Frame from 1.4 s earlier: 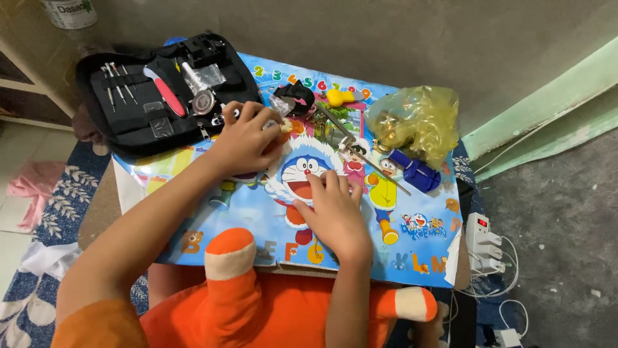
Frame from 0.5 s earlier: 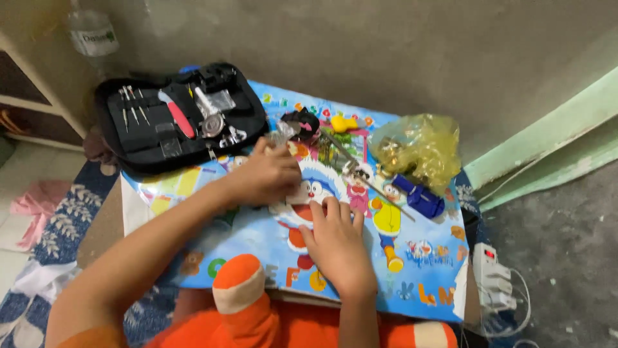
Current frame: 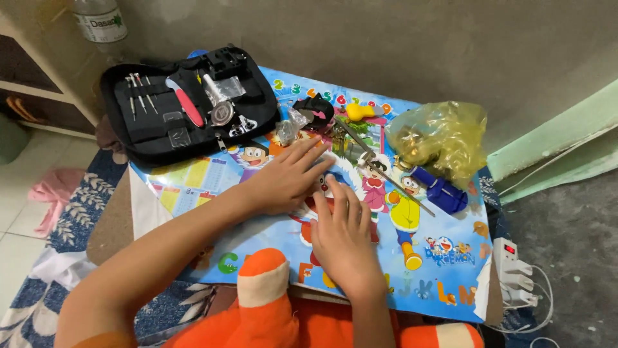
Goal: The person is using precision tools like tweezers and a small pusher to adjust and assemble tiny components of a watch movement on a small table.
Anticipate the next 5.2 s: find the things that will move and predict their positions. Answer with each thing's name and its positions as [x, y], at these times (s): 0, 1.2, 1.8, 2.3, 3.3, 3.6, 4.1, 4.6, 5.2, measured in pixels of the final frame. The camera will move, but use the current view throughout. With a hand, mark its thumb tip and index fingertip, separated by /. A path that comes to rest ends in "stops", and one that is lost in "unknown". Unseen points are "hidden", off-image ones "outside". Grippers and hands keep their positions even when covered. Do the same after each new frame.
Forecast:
small clear plastic bag: [291, 127] [291, 127] [311, 151] [327, 172] [326, 170] [328, 175] [331, 183] stops
left hand: [309, 190]/[330, 159] [307, 169]/[312, 129] [303, 169]/[303, 147] [314, 170]/[329, 167] [323, 188]/[323, 187] [320, 183]/[315, 181] [317, 176]/[305, 183] [312, 175]/[312, 178] [314, 177]/[313, 180]
right hand: [317, 222]/[321, 193] [307, 221]/[313, 197] [311, 211]/[315, 185] [329, 172]/[330, 151] [332, 165]/[329, 167] [326, 168]/[321, 169] [321, 177]/[317, 175] [315, 177]/[322, 173] [314, 180]/[319, 175]

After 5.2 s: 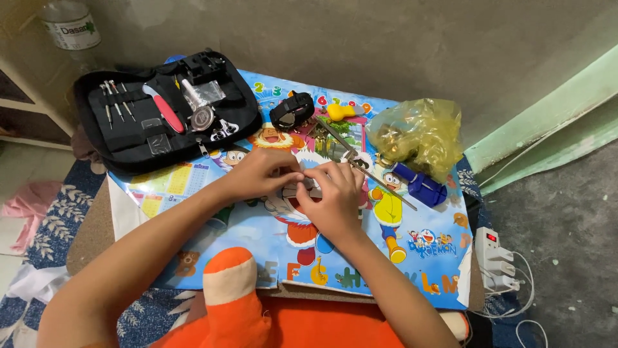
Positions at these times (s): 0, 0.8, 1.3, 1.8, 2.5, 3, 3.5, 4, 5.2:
small clear plastic bag: [309, 182] [311, 184] [310, 187] [303, 181] [312, 174] [309, 159] [293, 123] [282, 113] [283, 106]
left hand: [298, 177]/[297, 180] [298, 179]/[299, 181] [297, 181]/[298, 181] [294, 178]/[292, 179] [303, 197]/[305, 172] [292, 173]/[298, 146] [284, 147]/[283, 126] [277, 138]/[274, 119] [275, 138]/[275, 121]
right hand: [299, 180]/[303, 174] [307, 180]/[308, 179] [305, 182]/[306, 182] [319, 177]/[319, 182] [328, 164]/[323, 166] [334, 160]/[330, 162] [281, 187]/[285, 178] [264, 190]/[267, 173] [310, 184]/[289, 168]

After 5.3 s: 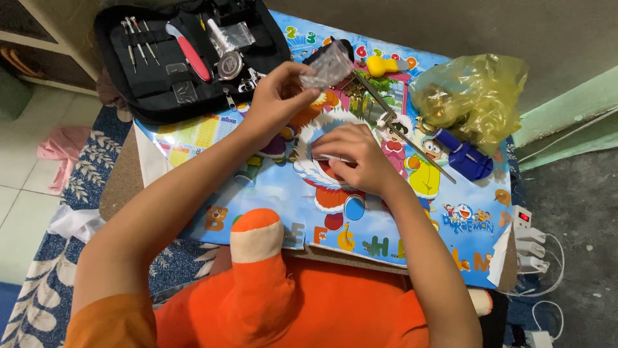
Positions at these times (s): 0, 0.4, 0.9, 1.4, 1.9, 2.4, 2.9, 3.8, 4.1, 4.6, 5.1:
small clear plastic bag: [326, 67] [327, 79] [313, 59] [338, 105] [334, 115] [325, 120] [323, 123] [334, 126] [337, 126] [343, 120] [346, 117]
left hand: [314, 102]/[313, 82] [314, 104]/[314, 85] [309, 82]/[305, 68] [324, 127]/[324, 103] [315, 135]/[322, 101] [311, 126]/[321, 93] [311, 118]/[323, 93] [334, 132]/[335, 116] [324, 138]/[326, 121] [326, 125]/[334, 104] [329, 121]/[325, 102]
right hand: [341, 151]/[324, 133] [321, 127]/[327, 102] [301, 131]/[298, 111] [353, 123]/[375, 95] [405, 113]/[416, 101] [397, 115]/[401, 103] [387, 116]/[390, 106] [344, 130]/[339, 127] [350, 125]/[346, 124] [357, 121]/[353, 120] [360, 121]/[361, 119]

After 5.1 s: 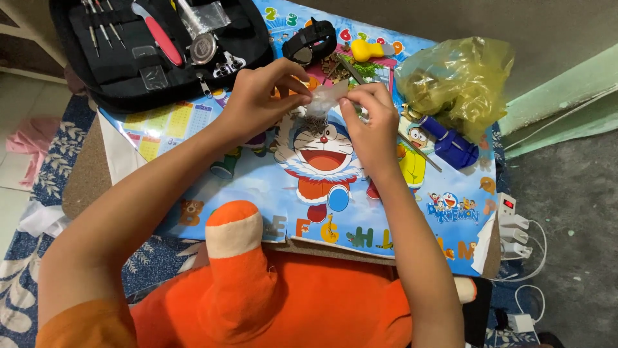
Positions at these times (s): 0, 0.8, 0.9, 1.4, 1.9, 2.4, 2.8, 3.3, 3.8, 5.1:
small clear plastic bag: [326, 99] [341, 82] [344, 80] [328, 106] [318, 114] [325, 132] [326, 129] [317, 121] [307, 118] [319, 115]
left hand: [308, 103]/[303, 81] [310, 115]/[315, 75] [313, 120]/[312, 81] [301, 112]/[325, 91] [327, 117]/[330, 91] [333, 133]/[346, 113] [331, 129]/[342, 110] [332, 128]/[331, 102] [328, 124]/[314, 101] [333, 128]/[330, 93]
right hand: [342, 103]/[344, 100] [360, 101]/[353, 91] [359, 101]/[353, 93] [338, 111]/[334, 111] [333, 114]/[330, 123] [337, 112]/[327, 119] [332, 117]/[326, 123] [327, 120]/[317, 119] [321, 126]/[317, 117] [329, 120]/[331, 125]

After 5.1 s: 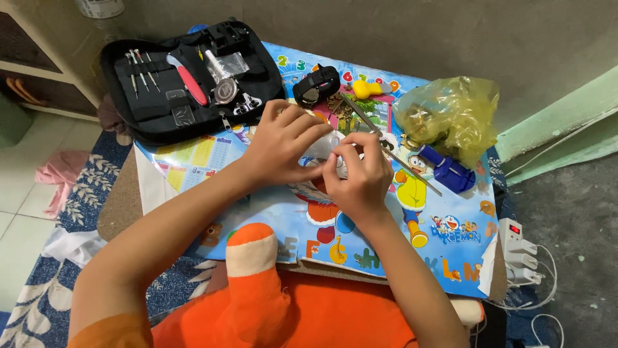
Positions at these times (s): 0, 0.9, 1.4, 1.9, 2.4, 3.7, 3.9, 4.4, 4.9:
small clear plastic bag: [323, 146] [324, 142] [294, 111] [285, 102] [299, 111] [286, 99] stops
metal tweezers: [361, 115] [361, 115] [361, 115] [361, 115] [358, 105] [394, 96] [395, 93] [388, 94] [376, 93]
left hand: [336, 157]/[333, 126] [330, 142]/[327, 126] [304, 106]/[296, 91] [297, 104]/[286, 86] [312, 121]/[302, 102] [301, 106]/[288, 90] stops
right hand: [332, 150]/[334, 154] [326, 151]/[335, 147] [352, 139]/[363, 128] [369, 134]/[376, 126] [361, 121]/[371, 119] [390, 116]/[394, 117] [392, 120]/[391, 117] [362, 127]/[360, 114] [356, 133]/[344, 116]

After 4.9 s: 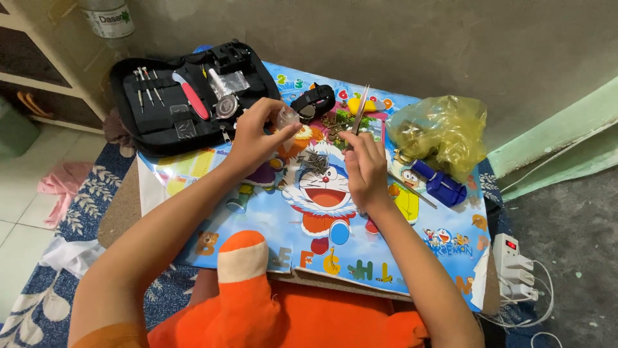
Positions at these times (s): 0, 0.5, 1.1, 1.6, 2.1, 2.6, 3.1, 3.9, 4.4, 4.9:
metal tweezers: [360, 114] [352, 119] [353, 121] [353, 124] [350, 125] [341, 149] [352, 154] [358, 147] [355, 144] [360, 147]
right hand: [348, 151]/[337, 134] [338, 153]/[333, 136] [344, 160]/[335, 135] [348, 162]/[337, 130] [345, 159]/[335, 129] [338, 149]/[336, 143] [358, 143]/[352, 161] [344, 142]/[346, 155] [340, 146]/[342, 153] [349, 146]/[348, 165]

